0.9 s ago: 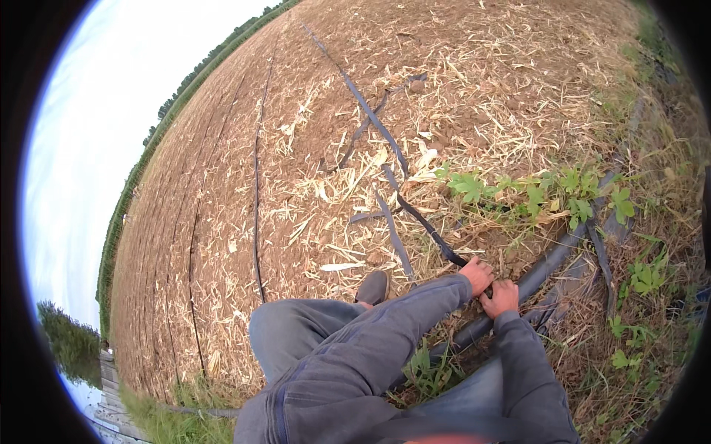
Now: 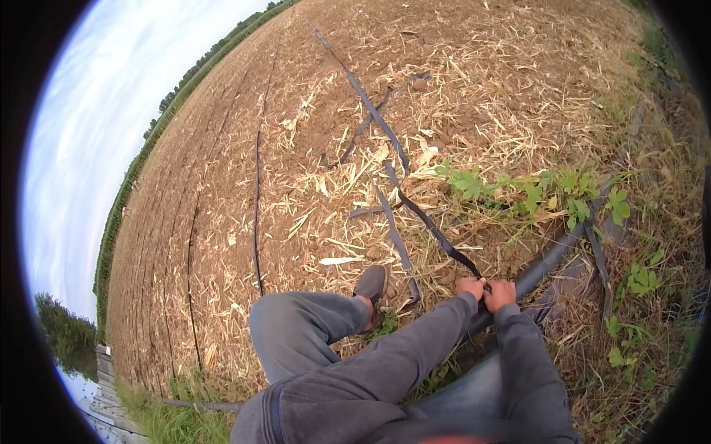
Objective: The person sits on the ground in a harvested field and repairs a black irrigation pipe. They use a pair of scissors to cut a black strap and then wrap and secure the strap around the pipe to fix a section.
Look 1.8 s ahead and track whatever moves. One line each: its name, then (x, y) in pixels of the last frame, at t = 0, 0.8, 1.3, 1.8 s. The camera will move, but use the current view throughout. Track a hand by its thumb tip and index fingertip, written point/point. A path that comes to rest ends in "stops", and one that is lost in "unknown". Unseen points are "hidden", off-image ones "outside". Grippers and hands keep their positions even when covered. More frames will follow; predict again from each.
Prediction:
short black drip tape section: (435, 233) (435, 236) (446, 223) (435, 218)
left hand: (481, 278)/(481, 282) (479, 284)/(472, 288) (442, 223)/(437, 229) (366, 203)/(359, 206)
right hand: (483, 291)/(487, 287) (484, 295)/(487, 283) (491, 299)/(503, 281) (447, 351)/(459, 341)

